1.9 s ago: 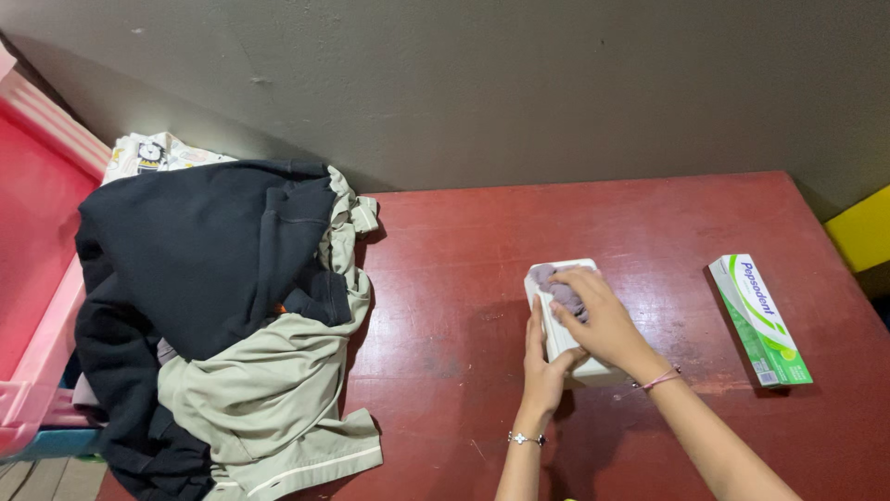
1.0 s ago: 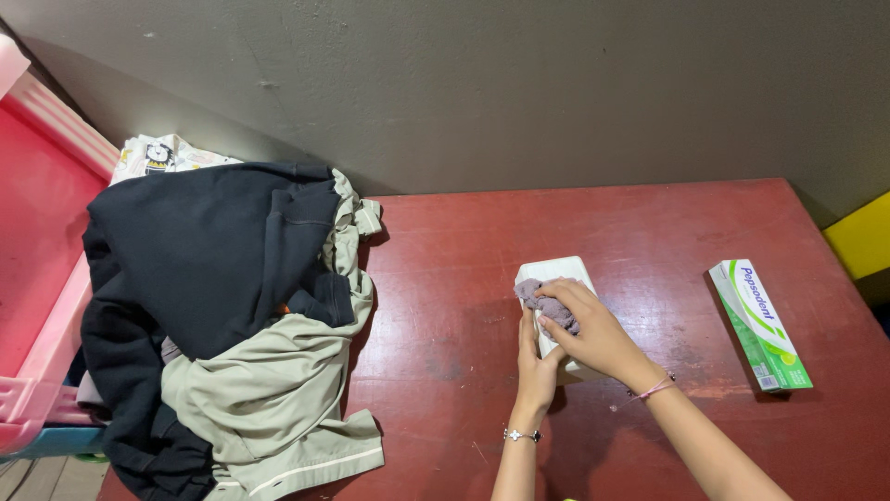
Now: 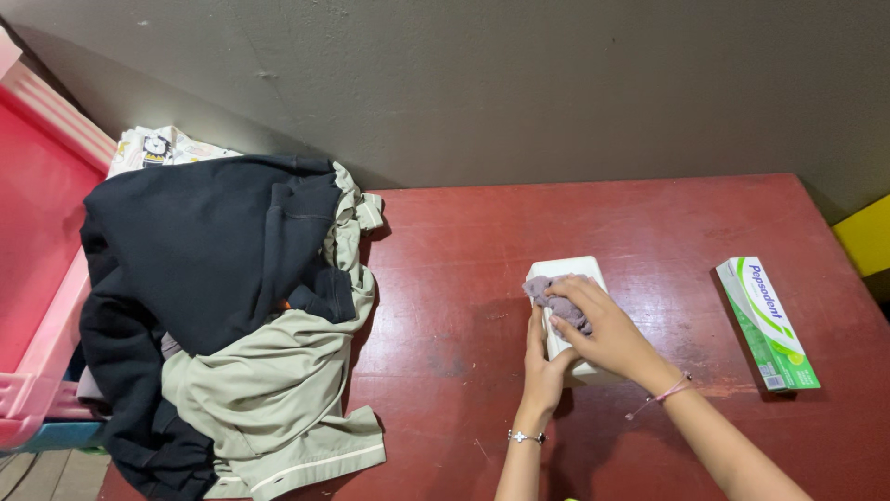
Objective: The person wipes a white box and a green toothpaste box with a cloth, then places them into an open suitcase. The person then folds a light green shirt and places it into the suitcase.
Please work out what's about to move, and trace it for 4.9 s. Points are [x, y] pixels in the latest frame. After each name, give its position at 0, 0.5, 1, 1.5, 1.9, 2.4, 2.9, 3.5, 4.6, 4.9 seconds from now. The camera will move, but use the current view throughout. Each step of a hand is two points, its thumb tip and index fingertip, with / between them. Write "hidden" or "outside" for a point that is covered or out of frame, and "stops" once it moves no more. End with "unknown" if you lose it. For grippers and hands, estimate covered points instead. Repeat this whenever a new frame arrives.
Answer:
purple-grey cloth: [559, 302] [583, 275] [591, 286] [593, 311] [599, 290] [579, 314] [576, 309] [592, 309] [609, 311] [609, 303]
left hand: [580, 344]/[537, 298] [595, 362]/[549, 299] [595, 360]/[547, 296] [590, 357]/[543, 291] [603, 361]/[550, 295] [581, 357]/[533, 296] [575, 345]/[529, 286] [591, 355]/[544, 295] [563, 339]/[517, 298] [578, 344]/[529, 296]
right hand: [553, 323]/[549, 291] [573, 293]/[584, 262] [582, 302]/[583, 275] [587, 330]/[584, 297] [591, 311]/[589, 279] [574, 337]/[569, 308] [573, 334]/[564, 300] [587, 338]/[578, 297] [609, 308]/[598, 288] [590, 314]/[603, 279]

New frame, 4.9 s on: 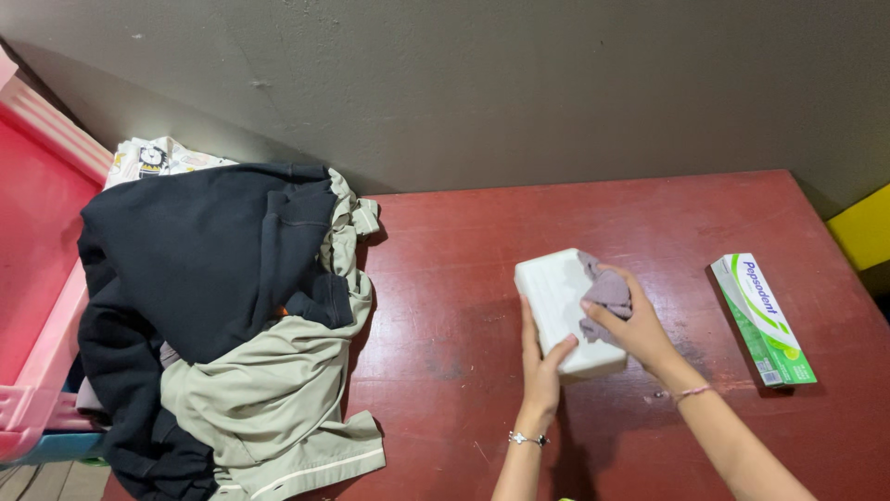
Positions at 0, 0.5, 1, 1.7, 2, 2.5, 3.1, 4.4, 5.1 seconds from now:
white first aid box: [569, 315] [571, 303] [616, 307] [580, 302] [584, 307] [709, 341] [886, 479] outside outside
purple-grey cloth: [605, 296] [631, 307] [667, 296] [639, 287] [626, 305] [618, 308] [618, 308] [618, 308] hidden
left hand: [574, 338]/[525, 292] [567, 326]/[522, 288] [599, 335]/[560, 283] [583, 312]/[542, 277] [571, 319]/[554, 288] [664, 355]/[652, 307] [863, 476]/[827, 416] outside outside
right hand: [586, 309]/[598, 273] [623, 306]/[607, 282] [670, 263]/[637, 267] [616, 294]/[633, 268] [620, 311]/[634, 285] [739, 342]/[740, 308] outside outside outside

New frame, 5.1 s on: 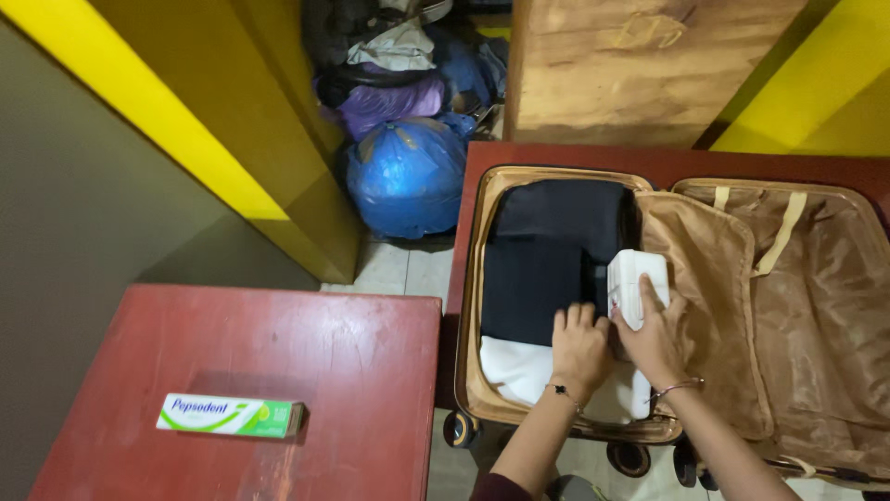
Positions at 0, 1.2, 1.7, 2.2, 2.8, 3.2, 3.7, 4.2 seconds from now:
white first aid box: [638, 295] [645, 331] [637, 330] [632, 330] [641, 323] [640, 310] [651, 316] [651, 316]
left hand: [606, 343]/[603, 325] [612, 339]/[602, 308] [605, 323]/[605, 306] [595, 327]/[592, 311] [611, 309]/[606, 287] [591, 320]/[581, 282] [582, 345]/[574, 317] [575, 369]/[576, 329]
right hand: [614, 317]/[645, 278] [623, 317]/[636, 262] [612, 315]/[624, 263] [609, 315]/[622, 275] [616, 314]/[627, 279] [603, 315]/[626, 278] [611, 329]/[619, 298] [566, 363]/[575, 323]

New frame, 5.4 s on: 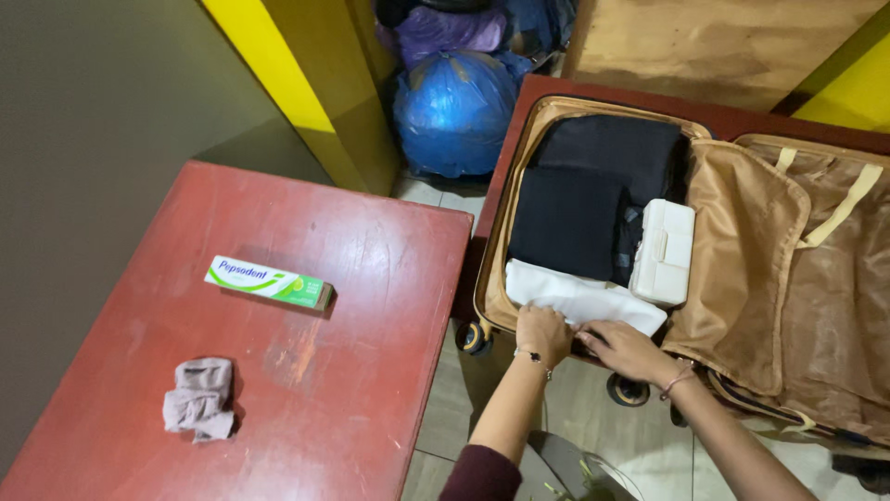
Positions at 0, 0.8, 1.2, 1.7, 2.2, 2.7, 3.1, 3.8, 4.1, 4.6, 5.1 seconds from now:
purple-grey cloth: [200, 399] [200, 399] [200, 399] [200, 399] [200, 399] [200, 399] [216, 391] [165, 487] [168, 498] [172, 494] [118, 484]
green Pepsodent toothpaste box: [268, 283] [268, 283] [268, 283] [290, 304] [288, 316] [216, 445] outside [203, 495] outside outside outside
left hand: [575, 326]/[555, 326] [404, 374]/[383, 346] [346, 402]/[318, 382] [299, 393]/[271, 375] [273, 387]/[244, 382] [222, 423]/[168, 436] [229, 500]/outside outside/[162, 467] outside/[115, 485] outside/[100, 488] outside/[45, 498]
right hand: [582, 337]/[582, 331] [510, 328]/[506, 316] [409, 354]/[403, 322] [337, 320]/[319, 281] [291, 328]/[284, 278] [240, 434]/[214, 420] [233, 426]/[183, 389] [188, 500]/[137, 497] outside outside outside

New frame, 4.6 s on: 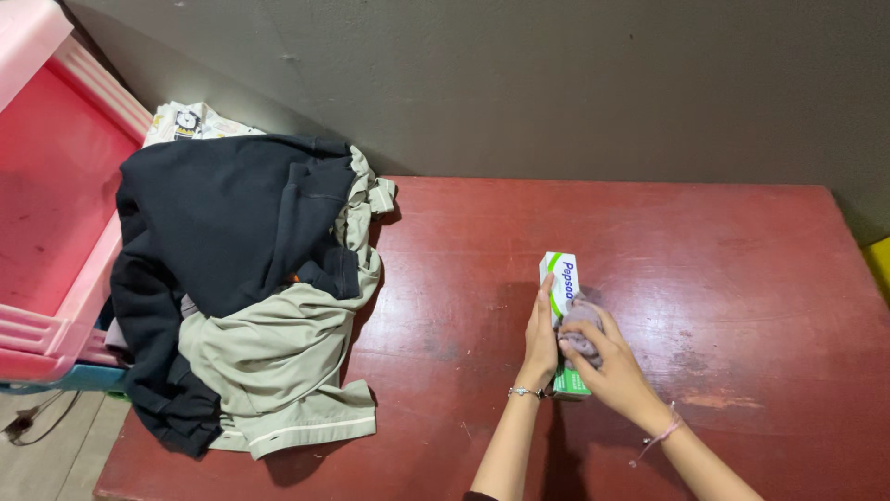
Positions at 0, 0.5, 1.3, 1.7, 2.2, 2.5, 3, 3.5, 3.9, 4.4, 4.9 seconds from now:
purple-grey cloth: [581, 333] [589, 296] [600, 278] [608, 323] [626, 309] [593, 339] [612, 286] [622, 270] [608, 318] [625, 279] [619, 286]
green Pepsodent toothpaste box: [566, 324] [572, 304] [592, 315] [604, 309] [632, 334] [592, 327] [606, 306] [620, 296] [596, 295] [624, 312] [622, 311]
left hand: [539, 292]/[554, 274] [548, 276]/[555, 250] [576, 301]/[577, 263] [569, 282]/[581, 258] [597, 303]/[607, 283] [565, 302]/[572, 285] [584, 284]/[590, 266] [585, 271]/[602, 253] [562, 270]/[579, 248] [583, 279]/[602, 257] [583, 281]/[602, 259]
right hand: [565, 348]/[564, 331] [571, 307]/[571, 294] [600, 298]/[592, 252] [594, 336]/[595, 292] [615, 319]/[616, 285] [589, 353]/[579, 318] [599, 293]/[602, 261] [609, 277]/[612, 241] [601, 335]/[594, 292] [611, 291]/[612, 249] [610, 291]/[615, 254]

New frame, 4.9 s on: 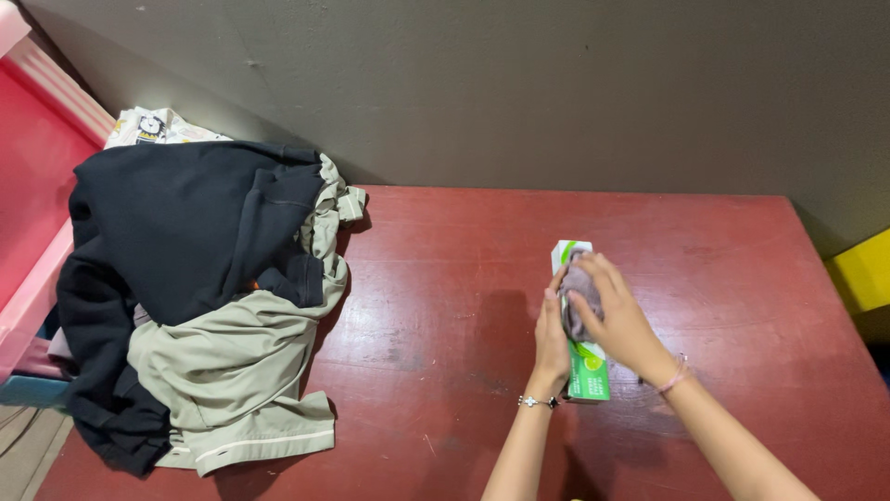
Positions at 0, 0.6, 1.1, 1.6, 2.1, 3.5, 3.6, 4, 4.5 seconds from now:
purple-grey cloth: [581, 296] [581, 316] [564, 343] [566, 328] [568, 306] [573, 310] [565, 332] [567, 296] [585, 310]
green Pepsodent toothpaste box: [581, 321] [578, 323] [554, 322] [563, 327] [571, 337] [572, 336] [561, 327] [573, 337] [580, 336]
left hand: [546, 291]/[567, 269] [547, 293]/[563, 271] [524, 295]/[538, 272] [532, 298]/[546, 276] [540, 305]/[556, 285] [545, 307]/[557, 286] [534, 300]/[542, 277] [547, 305]/[556, 286] [561, 307]/[567, 286]
right hand: [573, 301]/[578, 264] [571, 320]/[577, 279] [555, 353]/[555, 314] [557, 338]/[558, 302] [560, 314]/[566, 279] [563, 314]/[568, 281] [555, 341]/[558, 307] [559, 299]/[564, 268] [577, 316]/[578, 283]

